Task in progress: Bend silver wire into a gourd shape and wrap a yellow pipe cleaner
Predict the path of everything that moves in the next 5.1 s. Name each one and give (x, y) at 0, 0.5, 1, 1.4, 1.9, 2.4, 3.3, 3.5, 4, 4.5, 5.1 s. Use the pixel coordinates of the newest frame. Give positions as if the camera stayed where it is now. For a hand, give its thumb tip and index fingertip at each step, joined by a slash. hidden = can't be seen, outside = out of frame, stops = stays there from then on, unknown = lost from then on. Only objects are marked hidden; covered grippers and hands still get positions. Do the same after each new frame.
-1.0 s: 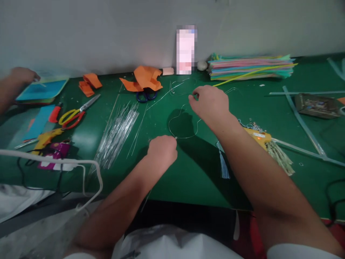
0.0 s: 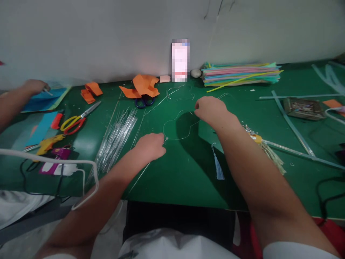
gourd-shaped silver wire frame with stem: (178, 128) (179, 129) (177, 128) (183, 120) (177, 106) (181, 117) (180, 129) stops
left hand: (160, 150)/(161, 147) (160, 149)/(161, 147) (160, 148)/(161, 146) (160, 134)/(161, 131) (153, 114)/(156, 112) (156, 105)/(161, 104) (171, 107)/(176, 108) (173, 112)/(177, 110) (180, 156)/(181, 158) (179, 156)/(180, 158) (178, 153)/(177, 157)
right hand: (200, 112)/(197, 110) (197, 114)/(196, 113) (193, 115)/(193, 112) (204, 97)/(205, 97) (211, 108)/(210, 107) (199, 123)/(194, 121) (195, 148)/(193, 151) (194, 149)/(193, 150) (193, 150)/(193, 151) (196, 151)/(196, 152) (194, 152)/(193, 153)

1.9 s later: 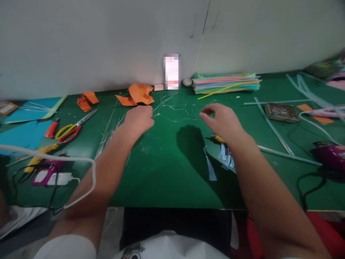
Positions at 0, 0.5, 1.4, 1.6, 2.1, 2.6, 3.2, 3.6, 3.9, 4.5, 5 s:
gourd-shaped silver wire frame with stem: (170, 113) (175, 123) (175, 134) stops
left hand: (148, 121)/(151, 119) (151, 113)/(155, 112) (165, 114)/(170, 115) (167, 119)/(171, 117) (175, 160)/(176, 162) (174, 160)/(175, 162) (174, 157)/(173, 161) stops
right hand: (201, 115)/(201, 114) (191, 128)/(187, 127) (189, 152)/(188, 155) (188, 153)/(187, 154) (187, 154)/(187, 155) (190, 154)/(190, 156) (188, 155)/(187, 157) stops

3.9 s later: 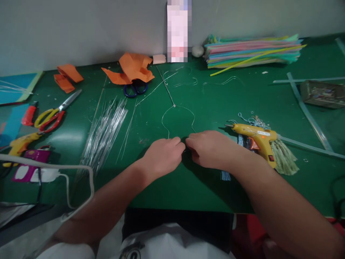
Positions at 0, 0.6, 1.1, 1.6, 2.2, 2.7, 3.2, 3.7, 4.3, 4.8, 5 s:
left hand: (178, 152)/(176, 156) (178, 151)/(177, 154) (178, 151)/(177, 154) (178, 151)/(176, 154) (178, 136)/(177, 136) (174, 105)/(175, 102) (171, 104)/(175, 103) (174, 103)/(181, 99) (171, 136)/(163, 140) (163, 140)/(163, 141) (165, 137)/(165, 137)
right hand: (195, 151)/(195, 151) (197, 150)/(190, 150) (197, 149)/(193, 152) (197, 149)/(194, 151) (196, 148)/(192, 148) (194, 126)/(191, 119) (197, 121)/(198, 113) (193, 120)/(188, 118) (191, 126)/(189, 116) (189, 129)/(188, 115) (189, 131)/(185, 123)

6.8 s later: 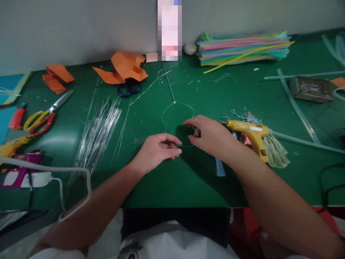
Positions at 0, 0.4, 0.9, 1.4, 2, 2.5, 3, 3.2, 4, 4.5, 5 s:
left hand: (182, 151)/(180, 145) (179, 146)/(174, 146) (173, 151)/(165, 149) (171, 152)/(171, 153) (169, 150)/(168, 155) (169, 149)/(167, 153) (169, 149)/(167, 153) (169, 149)/(167, 153) (169, 150)/(167, 153) (168, 149)/(167, 153) (166, 152)/(166, 156)
right hand: (192, 136)/(184, 125) (192, 134)/(186, 127) (187, 148)/(184, 147) (188, 146)/(187, 147) (190, 149)/(189, 150) (190, 149)/(189, 150) (186, 148)/(187, 149) stops

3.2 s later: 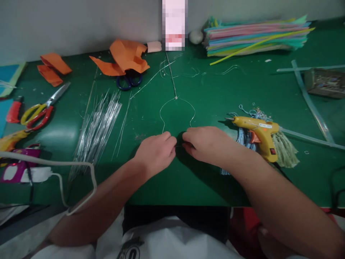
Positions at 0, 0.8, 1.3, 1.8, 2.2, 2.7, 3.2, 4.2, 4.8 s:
left hand: (171, 146)/(169, 150) (171, 146)/(169, 150) (170, 146)/(169, 150) (168, 149)/(167, 152) (164, 151)/(164, 156) (160, 146)/(164, 147) (163, 149)/(164, 153) (162, 148)/(163, 155) (165, 147)/(164, 153)
right hand: (187, 143)/(189, 145) (186, 144)/(190, 145) (188, 144)/(190, 146) (188, 143)/(191, 145) (188, 142)/(191, 145) (179, 144)/(180, 142) (182, 139)/(182, 140) stops

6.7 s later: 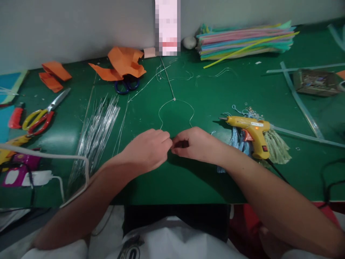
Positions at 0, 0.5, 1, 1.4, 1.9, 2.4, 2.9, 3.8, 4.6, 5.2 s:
gourd-shaped silver wire frame with stem: (176, 116) (177, 113) (176, 111) (177, 110) (177, 111) (177, 109) (176, 110) stops
yellow hot glue gun: (254, 127) (254, 127) (254, 129) (259, 128) (268, 122) (257, 116) (229, 131) (218, 135) stops
left hand: (163, 148)/(161, 153) (169, 144)/(171, 144) (169, 141)/(172, 141) (170, 141)/(173, 142) (169, 141)/(172, 143) (169, 142)/(171, 143) (168, 140)/(171, 141) (167, 136)/(170, 138) stops
right hand: (174, 150)/(173, 151) (178, 142)/(174, 144) (245, 141)/(263, 149) (260, 145)/(265, 146) (258, 153)/(255, 141) (244, 140)/(235, 130) (214, 144)/(211, 140) (206, 145)/(207, 150) (210, 140)/(210, 155) (210, 140)/(210, 154)

